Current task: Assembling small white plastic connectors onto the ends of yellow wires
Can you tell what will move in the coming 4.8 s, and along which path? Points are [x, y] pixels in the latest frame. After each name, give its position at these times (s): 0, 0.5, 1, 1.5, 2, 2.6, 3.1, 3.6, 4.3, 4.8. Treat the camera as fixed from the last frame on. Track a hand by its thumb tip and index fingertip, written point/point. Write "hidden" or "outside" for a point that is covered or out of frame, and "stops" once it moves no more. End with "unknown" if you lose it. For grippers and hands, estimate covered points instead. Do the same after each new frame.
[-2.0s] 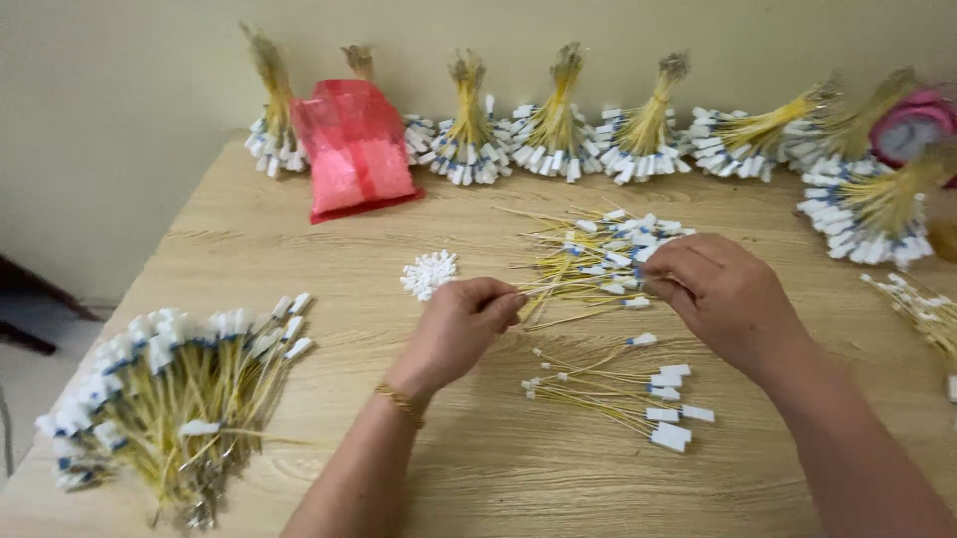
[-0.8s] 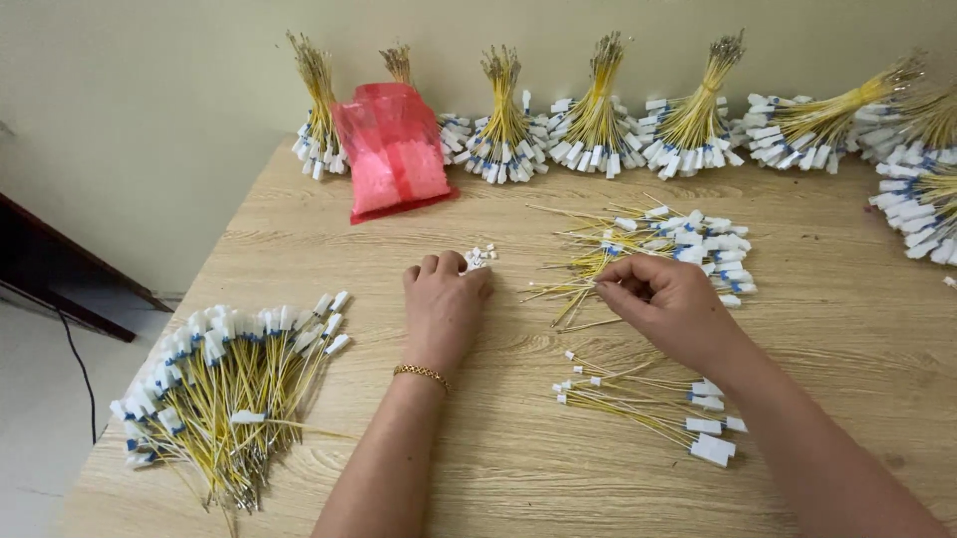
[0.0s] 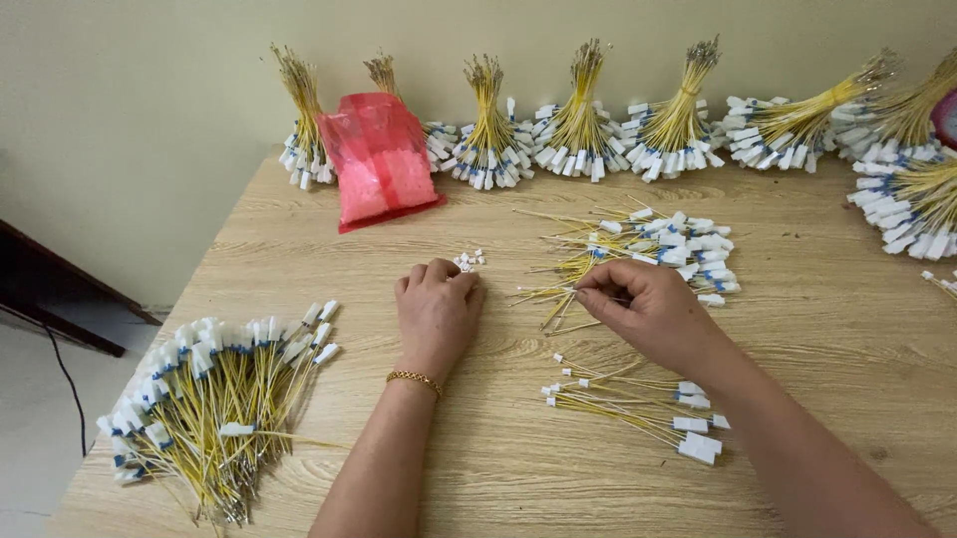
yellow wire with white plug: [591, 291] [597, 292] [603, 297] [605, 299] [603, 300] [603, 299] [604, 299] [602, 302] [568, 316] [595, 303]
small white plastic connector: hidden [519, 274] [546, 295] [551, 297] stops
left hand: [478, 290]/[475, 285] [516, 278]/[516, 263] [538, 295]/[545, 284] [543, 302]/[550, 284] [545, 310]/[548, 290] [546, 311]/[549, 291] [544, 307]/[551, 291] [551, 310]/[556, 298] [538, 300]/[544, 289] [545, 307]/[551, 294]
right hand: [588, 296]/[579, 293] [590, 295]/[581, 288] [582, 294]/[579, 294] [584, 288]/[579, 297] [581, 287]/[584, 302] [581, 289]/[585, 304] [581, 292]/[589, 304] [582, 295]/[590, 308] [573, 303]/[563, 310] [579, 295]/[586, 309]

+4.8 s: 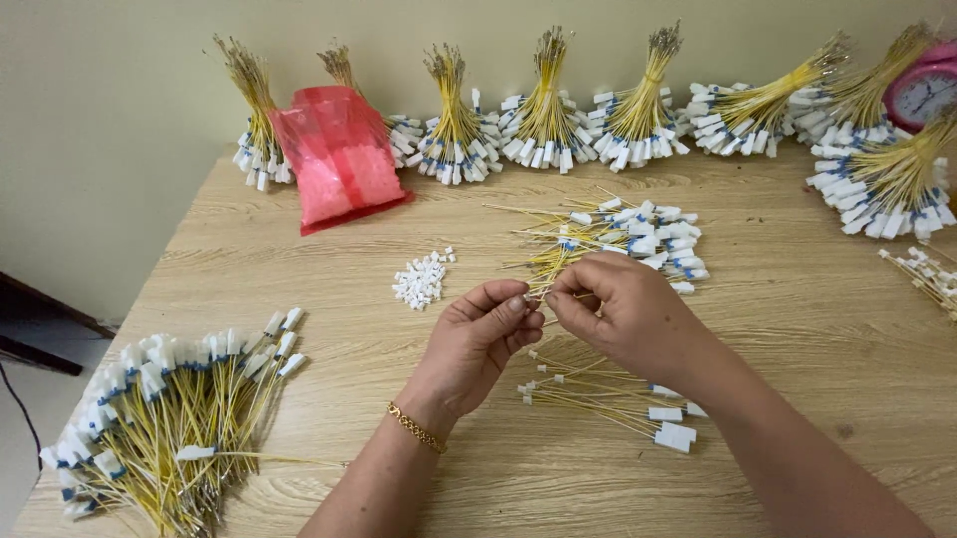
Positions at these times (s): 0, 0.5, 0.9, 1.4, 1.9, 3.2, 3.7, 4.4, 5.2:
yellow wire with white plug: [568, 296] [572, 297] [564, 299] [578, 363] [602, 354] hidden hidden hidden hidden
yellow wire with white plug: hidden hidden hidden [572, 317] [585, 313] [550, 305] [526, 276] [543, 287] [561, 298]
small white plastic connector: [526, 297] [532, 302] [535, 300] [560, 376] stops
left hand: [518, 303]/[524, 289] [524, 307]/[529, 293] [525, 305]/[528, 295] [518, 308]/[519, 300] [507, 311]/[493, 310] [535, 308]/[536, 316] [487, 284]/[492, 294] [480, 302]/[476, 299] [528, 300]/[529, 296]
right hand: [551, 290]/[559, 304] [551, 285]/[563, 305] [545, 299]/[557, 311] [581, 370]/[593, 361] [640, 308]/[639, 293] [562, 307]/[554, 304] [541, 277]/[535, 286] [546, 299]/[543, 305] [542, 298]/[537, 300]

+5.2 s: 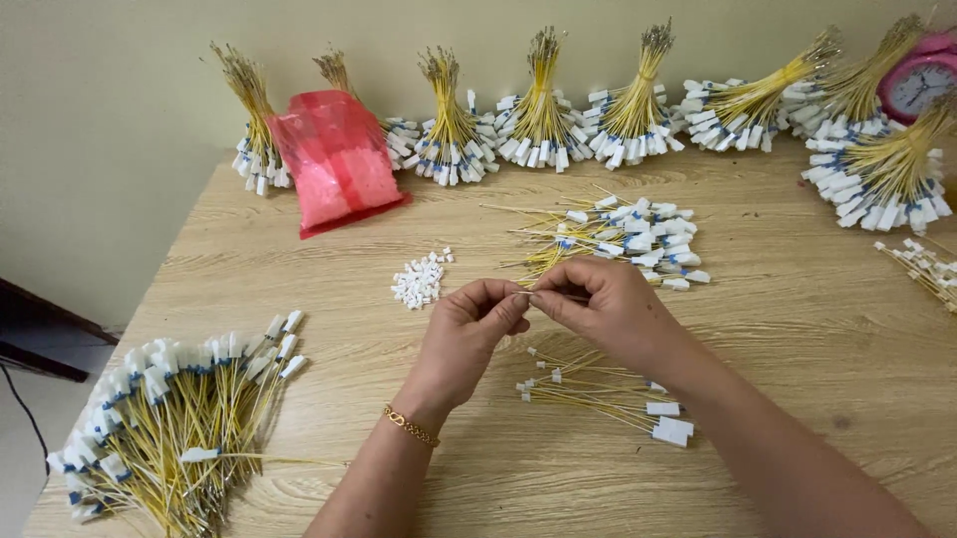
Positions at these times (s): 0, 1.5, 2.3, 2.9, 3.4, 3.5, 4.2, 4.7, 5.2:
yellow wire with white plug: [556, 294] [563, 296] [577, 290] [624, 271] [602, 264] [602, 265] [586, 277] [583, 286] [566, 283]
small white plastic connector: [525, 293] [532, 296] [537, 289] [529, 262] [552, 270] [550, 270] [544, 277] [547, 288] [541, 285]
left hand: [523, 298]/[524, 294] [515, 293]/[524, 289] [524, 283]/[533, 281] [518, 262]/[523, 260] [537, 262]/[549, 261] [537, 263]/[549, 261] [531, 269]/[545, 268] [536, 280]/[547, 280] [526, 276]/[537, 277]
right hand: [537, 295]/[532, 297] [543, 292]/[550, 312] [552, 292]/[558, 299] [593, 266]/[598, 276] [577, 268]/[585, 273] [577, 267]/[586, 276] [566, 267]/[572, 278] [569, 281]/[563, 286] [572, 293]/[569, 295]

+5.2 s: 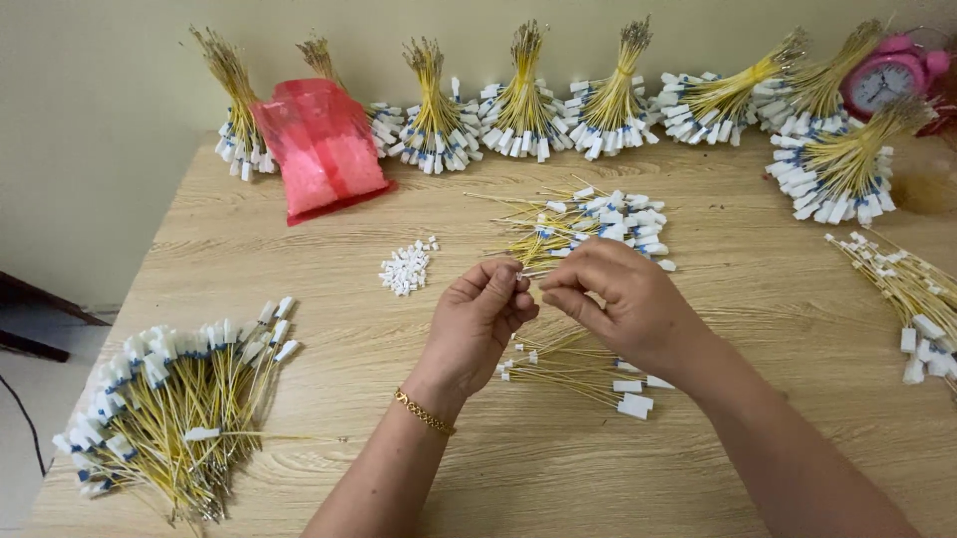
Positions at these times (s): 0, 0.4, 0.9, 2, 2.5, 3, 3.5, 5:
yellow wire with white plug: [543, 275] [561, 280] [561, 284] [561, 281] [563, 281] stops
small white plastic connector: [520, 275] [532, 280] [532, 281] [535, 278] [537, 276] [533, 280] [543, 282] [547, 280]
left hand: [507, 267]/[517, 267] [519, 274]/[530, 271] [520, 274]/[530, 273] [523, 274]/[531, 272] [526, 274]/[532, 272] [522, 271]/[529, 270] [528, 279]/[538, 276] [534, 275]/[542, 272]
right hand: [547, 286]/[544, 288] [550, 281]/[555, 286] [548, 281]/[560, 289] [552, 280]/[561, 285] [553, 277]/[564, 286] stops

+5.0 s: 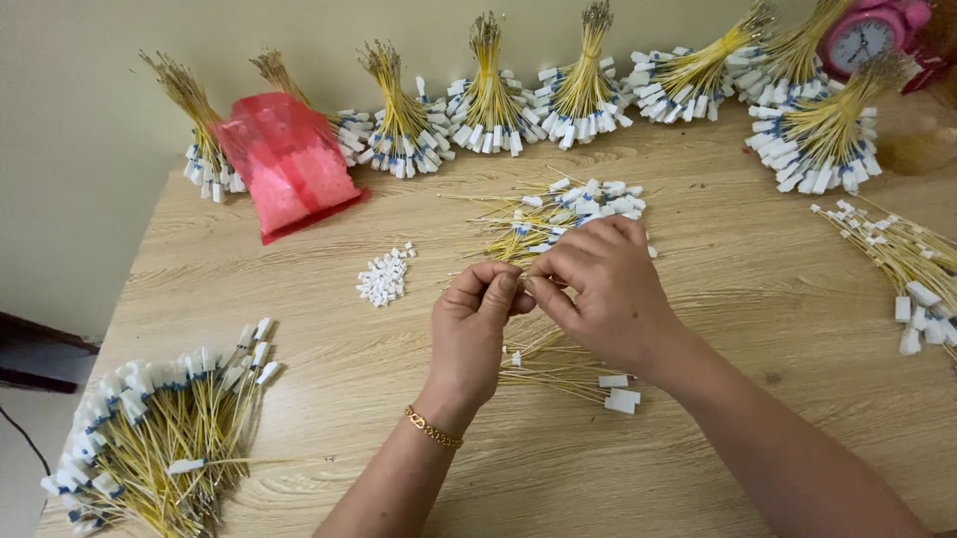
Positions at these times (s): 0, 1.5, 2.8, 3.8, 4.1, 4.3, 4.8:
yellow wire with white plug: [541, 279] [554, 324] [554, 324] hidden hidden hidden hidden
yellow wire with white plug: hidden [584, 260] [559, 260] [540, 260] [529, 266] stops
left hand: [508, 274]/[516, 270] [554, 272]/[549, 246] [504, 282]/[508, 287] [493, 281]/[493, 280] [410, 248]/[409, 241] [417, 248]/[417, 252] [422, 255]/[418, 250]
right hand: [529, 277]/[541, 284] [630, 249]/[636, 239] [617, 251]/[613, 231] [547, 263]/[546, 269] [531, 269]/[527, 271] stops

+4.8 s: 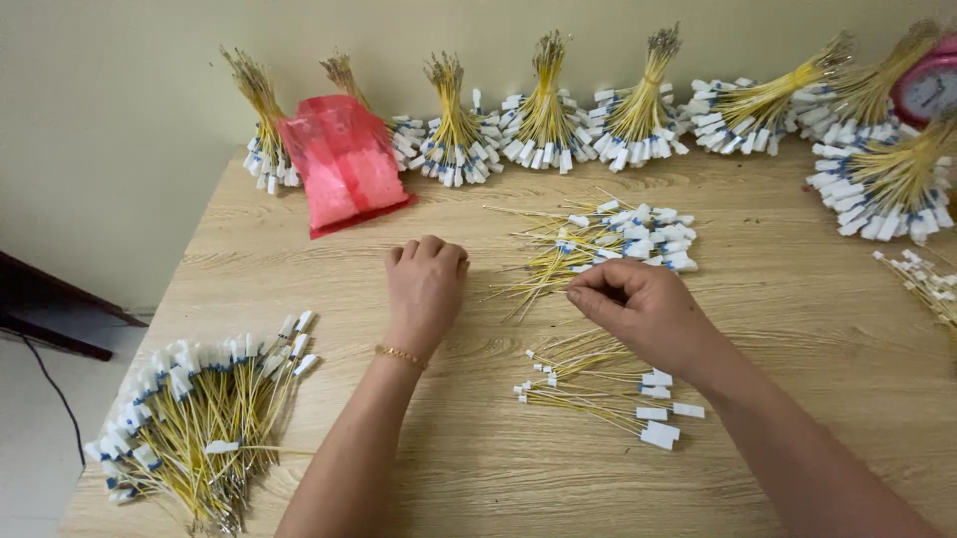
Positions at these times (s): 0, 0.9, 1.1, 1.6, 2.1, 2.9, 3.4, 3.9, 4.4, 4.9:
yellow wire with white plug: [576, 290] [598, 322] [598, 325] [596, 327] [593, 329] [599, 323] [595, 328] [605, 355] stops
small white plastic connector: hidden [542, 318] [545, 322] [550, 325] [553, 326] [553, 321] [557, 322] [549, 375] stops
left hand: [463, 264]/[460, 259] [541, 328]/[539, 307] [543, 331]/[542, 316] [544, 332]/[550, 317] [547, 331]/[550, 319] [542, 325]/[548, 314] [548, 326]/[553, 314] [534, 336]/[537, 325] [546, 348]/[544, 327] [569, 312]/[574, 309]
right hand: [579, 292]/[569, 293] [573, 320]/[573, 319] [573, 321]/[573, 324] [578, 320]/[578, 331] [570, 324]/[573, 330] [577, 318]/[582, 327] [578, 315]/[580, 331] [657, 285]/[659, 277] [669, 313]/[659, 301] [668, 292]/[666, 280]

